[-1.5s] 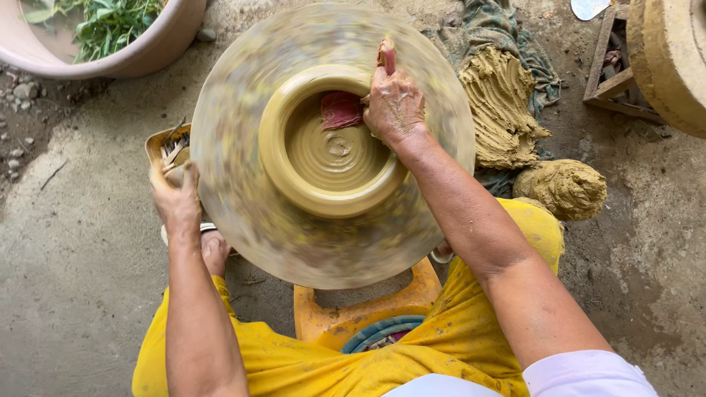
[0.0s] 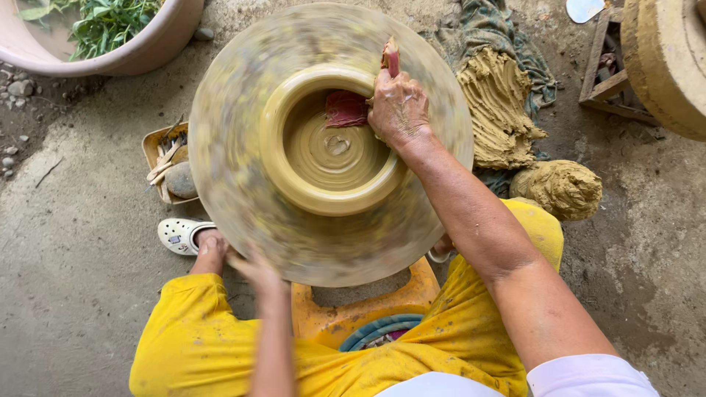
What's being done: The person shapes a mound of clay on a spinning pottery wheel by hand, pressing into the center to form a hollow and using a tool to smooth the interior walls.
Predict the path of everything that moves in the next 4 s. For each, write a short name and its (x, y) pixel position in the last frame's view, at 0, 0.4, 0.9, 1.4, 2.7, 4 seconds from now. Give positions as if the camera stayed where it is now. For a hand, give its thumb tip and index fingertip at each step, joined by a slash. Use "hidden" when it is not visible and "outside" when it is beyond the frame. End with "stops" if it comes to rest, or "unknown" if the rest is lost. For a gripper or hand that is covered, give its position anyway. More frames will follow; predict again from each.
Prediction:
left hand: (254, 238)/(234, 242) (187, 197)/(167, 193) (234, 218)/(188, 219) (363, 283)/(360, 284) (257, 242)/(247, 248) (395, 322)/(390, 291)
right hand: (384, 101)/(390, 84) (385, 98)/(391, 82) (387, 98)/(391, 80) (386, 93)/(391, 73) stops

